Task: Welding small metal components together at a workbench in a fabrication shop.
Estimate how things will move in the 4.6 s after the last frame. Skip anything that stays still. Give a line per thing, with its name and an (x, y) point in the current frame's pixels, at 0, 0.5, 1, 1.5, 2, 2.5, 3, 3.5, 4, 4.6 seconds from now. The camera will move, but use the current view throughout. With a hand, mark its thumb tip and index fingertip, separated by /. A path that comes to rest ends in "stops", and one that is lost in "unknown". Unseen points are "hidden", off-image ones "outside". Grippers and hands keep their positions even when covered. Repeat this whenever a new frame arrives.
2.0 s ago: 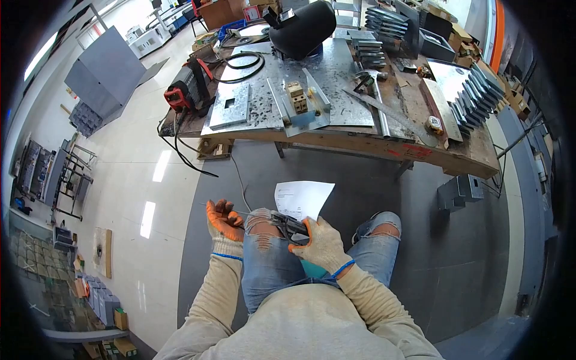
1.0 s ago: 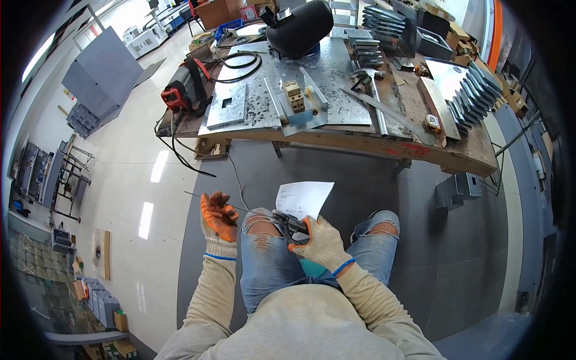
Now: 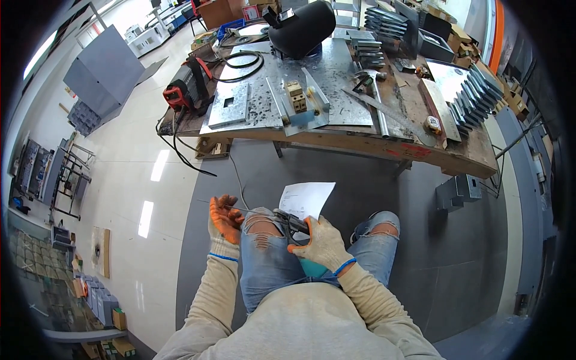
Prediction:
black welding electrode holder: (294, 225) (296, 226) (296, 218) (302, 213) (288, 222) (243, 211) (192, 186) (209, 154) (200, 156) (192, 155)
thin welding rod: (237, 209) (232, 204) (235, 197) (241, 181) (248, 205) (201, 185) (148, 160) hidden hidden hidden
white printed paper sheet: (305, 199) (310, 208) (308, 193) (315, 194) (303, 194) (346, 193) (354, 216) (349, 215) stops
left hand: (211, 198)/(224, 196) (241, 202)/(249, 200) (277, 225)/(278, 213) (312, 250)/(314, 237) (305, 237)/(302, 227) (240, 207)/(251, 200) (193, 177)/(200, 177) (195, 139)/(207, 140) (192, 140)/(202, 143) (184, 142)/(194, 144)
right hand: (294, 248)/(308, 225) (292, 250)/(307, 225) (291, 245)/(305, 219) (292, 240)/(308, 217) (292, 247)/(295, 220) (378, 217)/(373, 209) (360, 224)/(357, 216) (360, 224)/(358, 216) (354, 226)/(352, 218) (350, 223)/(350, 217)

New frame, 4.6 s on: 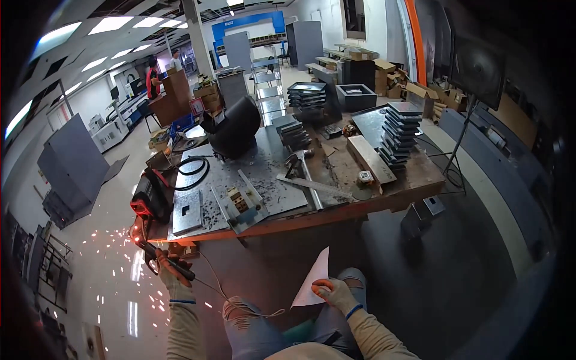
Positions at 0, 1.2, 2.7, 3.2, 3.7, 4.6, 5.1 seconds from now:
black welding electrode holder: (165, 260) (174, 265) (219, 294) (218, 295) (222, 287) (201, 278) (217, 292)
thin welding rod: hidden hidden (178, 284) (176, 286) (159, 266) (131, 237) (155, 264)
left hand: (156, 250)/(165, 251) (166, 256)/(174, 258) (221, 290)/(220, 292) (220, 290)/(219, 293) (233, 296)/(217, 285) (200, 274)/(200, 270) (218, 291)/(219, 288)
right hand: (317, 290)/(316, 285) (320, 293)/(317, 287) (315, 295)/(316, 288) (316, 295)/(316, 289) (313, 294)/(315, 289) (312, 295)/(313, 290) (333, 279)/(326, 273)

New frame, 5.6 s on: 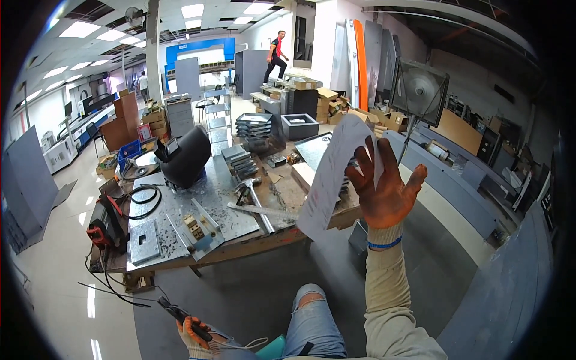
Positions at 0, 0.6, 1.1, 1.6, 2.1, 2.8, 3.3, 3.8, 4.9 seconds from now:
black welding electrode holder: (184, 319) (185, 320) (183, 322) (186, 327) (190, 328) stops
thin welding rod: (119, 293) (119, 295) (118, 298) (121, 304) (127, 303) stops
white printed paper sheet: (337, 171) (343, 120) (323, 151) (303, 180) (296, 189) (316, 173) (270, 154) (291, 155) (322, 119)
right hand: (424, 168)/(383, 139) (426, 161)/(389, 129) (409, 174)/(368, 148) (406, 177)/(366, 158) (394, 183)/(355, 166) (340, 152)/(313, 145) (326, 136)/(301, 140) (354, 138)/(331, 141) (309, 110)/(306, 108)

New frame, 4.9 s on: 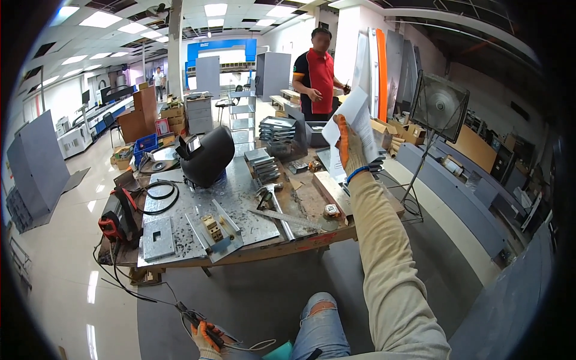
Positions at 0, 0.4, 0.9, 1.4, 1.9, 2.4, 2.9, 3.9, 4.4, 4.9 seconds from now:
white printed paper sheet: (351, 129) (359, 131) (369, 136) (372, 145) (364, 106) (364, 106) hidden hidden hidden hidden
right hand: (341, 120)/(335, 117) (351, 119)/(345, 118) (363, 123)/(356, 122) (371, 122)/(362, 123) (373, 123)/(364, 119) (284, 294)/(279, 298) (269, 338)/(276, 338) stops

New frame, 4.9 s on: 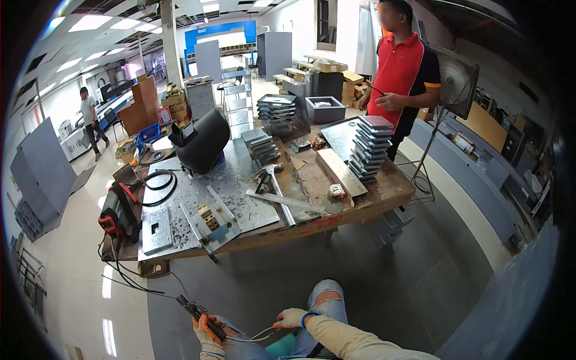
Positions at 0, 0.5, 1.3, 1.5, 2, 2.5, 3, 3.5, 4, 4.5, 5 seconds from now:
black welding electrode holder: (201, 318) (182, 308) (155, 306) (145, 297) (120, 279) hidden hidden hidden hidden hidden hidden
thin welding rod: (139, 290) (113, 297) (92, 284) (82, 271) (63, 254) hidden hidden hidden hidden hidden hidden
gray metal breaker box cover: (299, 109) (299, 109) (299, 109) (299, 109) (299, 109) (299, 109) (299, 109) (293, 105) (303, 105) (314, 104) (323, 102)
left hand: (202, 316)/(201, 314) (183, 306)/(182, 303) (155, 300)/(159, 303) (143, 287)/(149, 292) (123, 247)/(128, 252) (141, 207)/(146, 211) (151, 198)/(155, 205) (154, 193)/(157, 198) (154, 183)/(156, 189) (168, 174)/(169, 179) (177, 180)/(179, 184)
right hand: (275, 325)/(283, 324) (273, 326)/(280, 324) (279, 318)/(285, 320) (278, 290)/(285, 293) (290, 134)/(305, 136) (311, 85)/(318, 88) (304, 89)/(310, 94) (299, 109)/(305, 114) (310, 112)/(314, 117) (324, 105)/(323, 109) (336, 103)/(332, 112)

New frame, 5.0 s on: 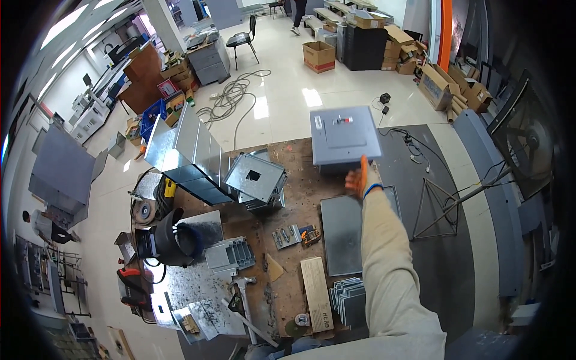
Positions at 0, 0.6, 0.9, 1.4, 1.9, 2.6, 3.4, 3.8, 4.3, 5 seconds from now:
black welding electrode holder: hidden outside outside (159, 336) (187, 336) (265, 336) (246, 351) outside outside (262, 353)
thin welding rod: hidden hidden (117, 353) (103, 325) (139, 318) (271, 269) hidden hidden (293, 340) (263, 317)
left hand: (162, 331)/(164, 332) (169, 348)/(171, 349) (172, 353)/(173, 354) (160, 339)/(164, 336) (183, 346)/(189, 338) outside outside outside outside outside
right hand: (363, 150)/(355, 159) (282, 231)/(293, 234) (241, 284)/(254, 275) (192, 353)/(199, 341) outside/(193, 353) (251, 348)/(250, 341) (235, 357)/(239, 349) outside outside/(263, 357) outside/(261, 352)

